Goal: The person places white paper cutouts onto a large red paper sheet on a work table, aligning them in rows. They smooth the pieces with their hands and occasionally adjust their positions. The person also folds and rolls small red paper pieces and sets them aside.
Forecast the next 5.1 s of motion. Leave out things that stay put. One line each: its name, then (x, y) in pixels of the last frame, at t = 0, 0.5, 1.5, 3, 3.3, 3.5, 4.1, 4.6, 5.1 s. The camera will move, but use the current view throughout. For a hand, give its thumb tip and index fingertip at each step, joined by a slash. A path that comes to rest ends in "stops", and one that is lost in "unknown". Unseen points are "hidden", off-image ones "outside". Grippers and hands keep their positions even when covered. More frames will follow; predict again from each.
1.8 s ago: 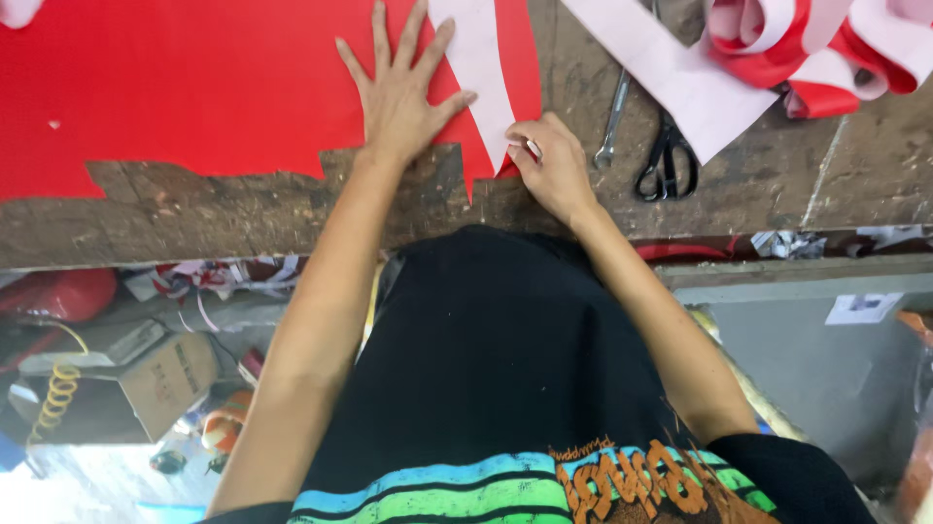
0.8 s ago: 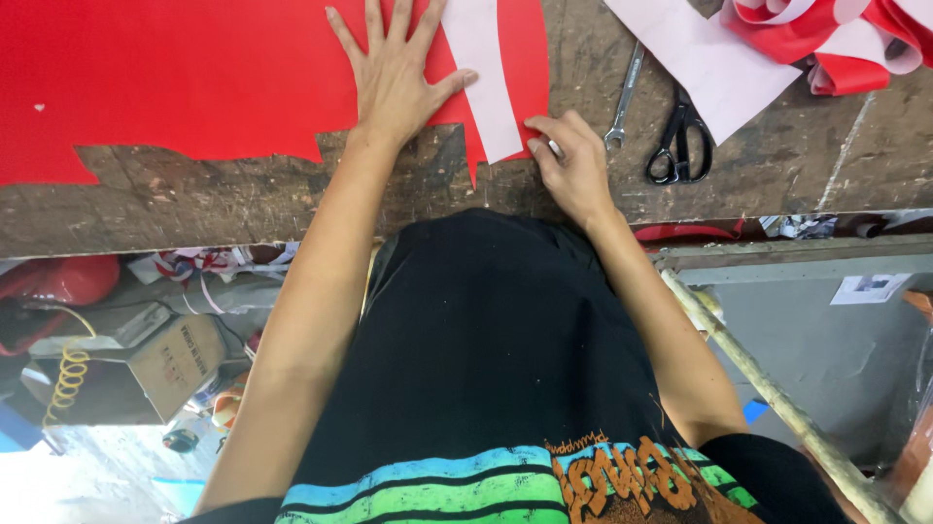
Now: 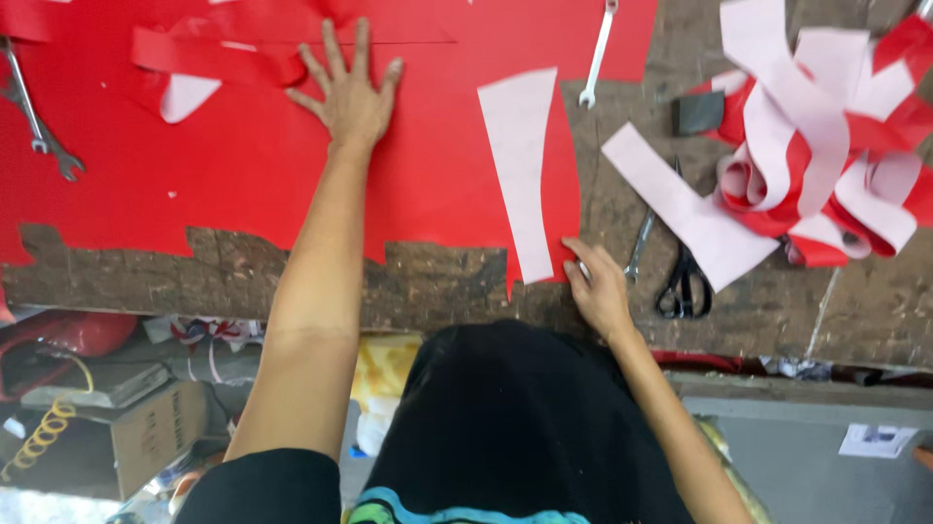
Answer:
white marking pencil: (582, 269) (571, 268) (573, 264) hidden (431, 220) (462, 224) (482, 235) (477, 254) (467, 263)
white leaf-shaped pattern piece: hidden hidden hidden outside outside (421, 153) (459, 155) (458, 167) (453, 170)
left hand: (403, 63)/(357, 15) (498, 200)/(481, 144) (512, 232)/(487, 160) outside (440, 24)/(444, 7) (430, 214)/(441, 193) (462, 138)/(478, 69) unknown
right hand: (568, 264)/(568, 240) (553, 270)/(555, 238) (554, 267)/(558, 231) (438, 217)/(430, 178) (429, 211)/(435, 182) (451, 195)/(471, 185) (472, 215)/(485, 221) (464, 241)/(477, 247) (456, 254)/(476, 233)

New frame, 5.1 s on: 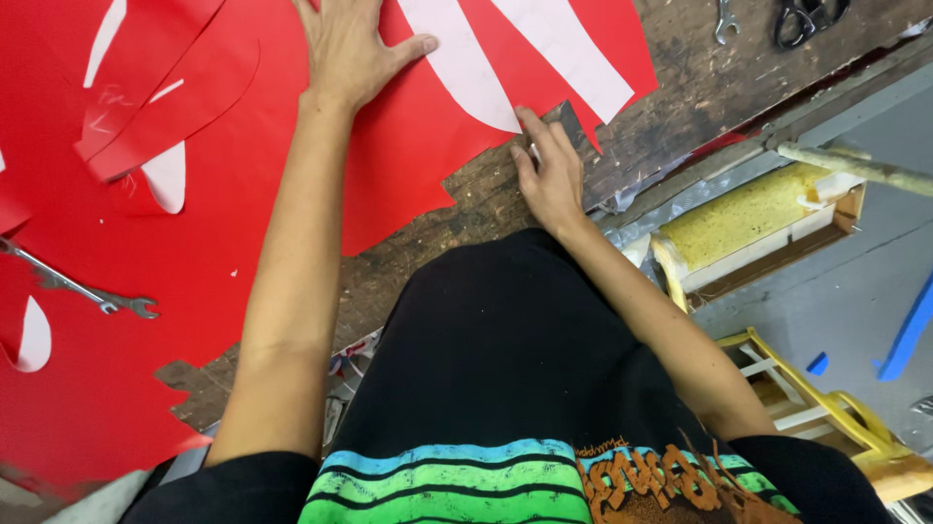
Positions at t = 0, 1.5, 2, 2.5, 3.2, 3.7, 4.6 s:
flared white pattern piece: (569, 51) outside hidden hidden hidden hidden hidden
white marking pencil: (534, 151) (667, 112) (529, 127) (617, 111) (649, 85) (673, 65) hidden
white leaf-shaped pattern piece: (459, 61) outside (434, 18) (568, 24) (562, 8) (583, 25) (585, 22)
left hand: (430, 48)/outside outside (429, 26)/outside (560, 12)/outside (564, 70)/outside (573, 64)/outside (579, 67)/(525, 1)
right hand: (516, 151)/(522, 114) (645, 90)/(661, 63) (528, 120)/(527, 89) (599, 103)/(618, 64) (626, 91)/(608, 52) (648, 82)/(627, 45) (651, 93)/(629, 65)

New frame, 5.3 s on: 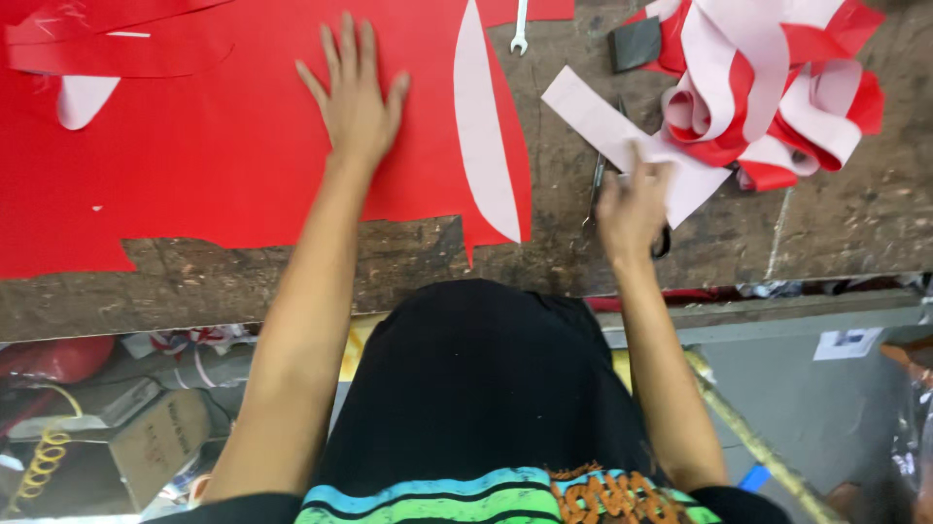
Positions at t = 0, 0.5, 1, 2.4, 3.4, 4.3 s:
white marking pencil: hidden hidden hidden hidden (128, 135) (382, 150)
L-shaped pattern piece: (627, 146) (619, 129) (641, 73) (289, 95) outside outside
white crescent pattern piece: hidden hidden hidden (106, 6) (15, 70) (108, 82)
narrow red-and-white pattern strip: (88, 90) (88, 90) (88, 90) (88, 90) (94, 165) (339, 179)
left hand: (407, 77)/(363, 20) (371, 181)/(351, 156) (330, 142)/(321, 112) (96, 50)/(37, 3) (65, 144)/(74, 143) (109, 112)/(52, 63)
right hand: (606, 178)/(632, 143) (636, 149)/(646, 149) (645, 118)/(654, 113) (311, 88)/(341, 77) (139, 174)/(104, 120) (370, 172)/(374, 144)

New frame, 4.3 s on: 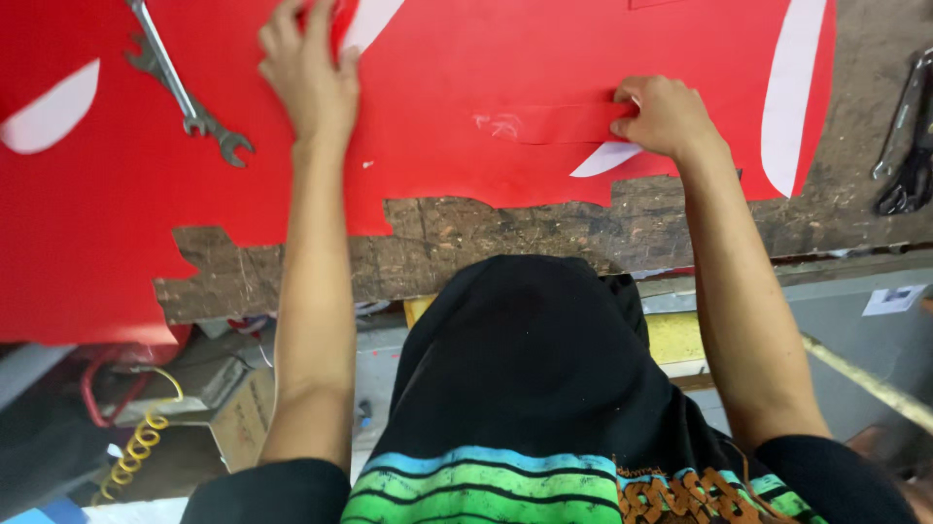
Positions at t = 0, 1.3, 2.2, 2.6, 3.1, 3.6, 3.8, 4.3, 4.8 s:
white marking pencil: (636, 102) (519, 166) (590, 73) (621, 32) (604, 33) (616, 89) (620, 110) (631, 160) (744, 167)
white crescent pattern piece: (364, 22) (427, 87) (474, 112) (429, 85) stops
white curved blade-shaped pattern piece: hidden hidden outside outside outside outside outside (612, 135) (760, 114)
narrow red-and-white pattern strip: (583, 134) (613, 117) (597, 57) outside stops
wavy red-and-white pattern strip: hidden outside outside outside (536, 63) outside (252, 11) stops
left hand: (352, 58)/outside (421, 124)/(371, 21) (412, 86)/(418, 66) outside (509, 189)/(505, 171) outside (292, 70)/(219, 36) (573, 100)/(562, 53) (695, 1)/outside
right hand: (617, 125)/(621, 96) (473, 167)/(483, 102) (642, 21)/outside (598, 35)/outside outside unknown

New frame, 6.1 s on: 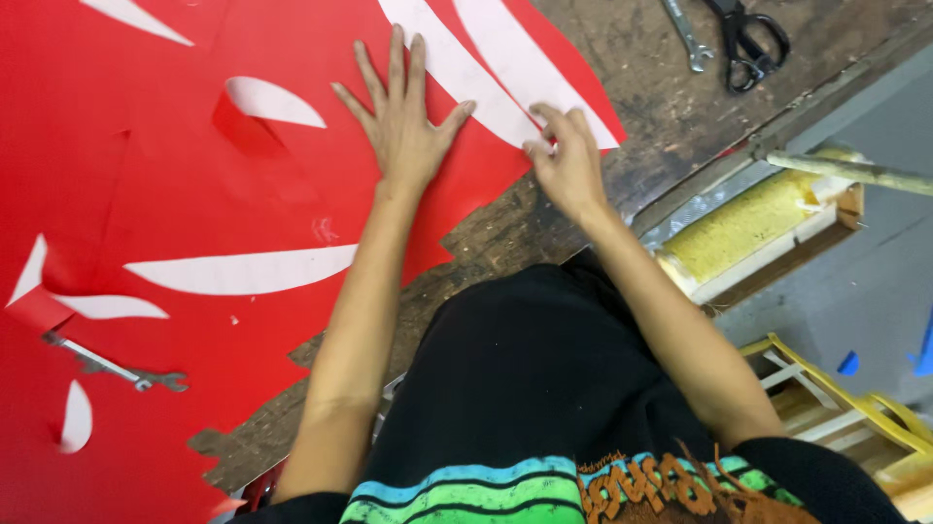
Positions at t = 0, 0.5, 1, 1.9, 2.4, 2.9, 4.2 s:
white marking pencil: (553, 147) (581, 174) (583, 173) hidden hidden hidden hidden
white leaf-shaped pattern piece: (525, 65) (525, 65) (538, 88) (520, 75) (532, 85) (536, 89) (522, 86)
white curved blade-shaped pattern piece: (459, 76) (492, 101) (488, 97) (478, 93) (488, 103) (492, 104) (466, 92)
left hand: (475, 105)/(413, 36) (475, 107)/(420, 29) (474, 107)/(416, 31) (473, 96)/(425, 21) (468, 97)/(412, 31) (465, 88)/(407, 35) unknown
right hand: (532, 145)/(538, 105) (555, 166)/(558, 136) (561, 160)/(564, 134) (557, 141)/(560, 102) (561, 143)/(565, 104) (561, 142)/(565, 103) (479, 195)/(464, 168)

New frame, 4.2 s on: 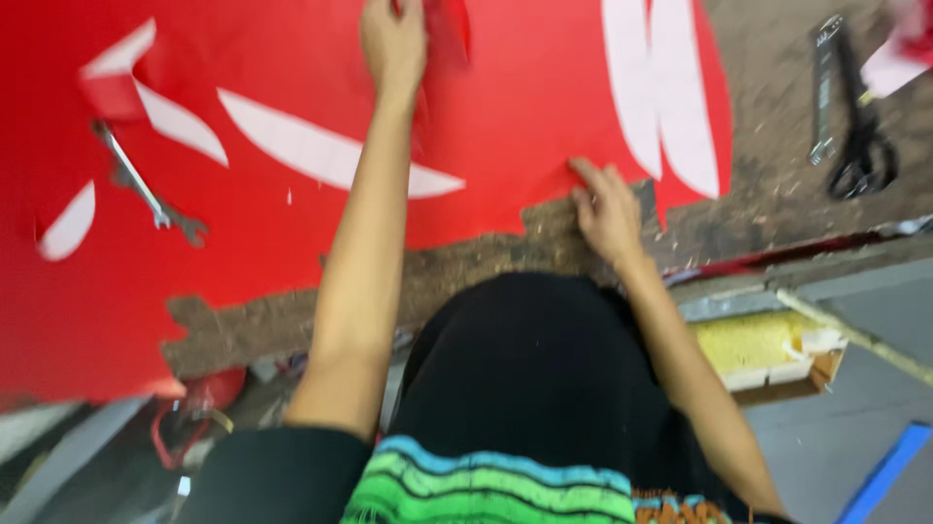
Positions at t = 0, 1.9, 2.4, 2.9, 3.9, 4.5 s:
white marking pencil: hidden (640, 217) (645, 215) (624, 194) hidden hidden
white leaf-shaped pattern piece: (682, 95) (682, 95) (682, 95) (682, 95) (682, 95) (658, 64)
white crescent pattern piece: (321, 154) (321, 154) (321, 154) (321, 154) (314, 175) (249, 136)
narrow red-and-white pattern strip: hidden (584, 116) (582, 95) (589, 70) (535, 112) (543, 81)
right hand: (576, 191)/(576, 161) (622, 202)/(637, 183) (628, 203)/(644, 171) (603, 178)/(607, 155) (539, 182)/(560, 154) (638, 112)/(672, 86)

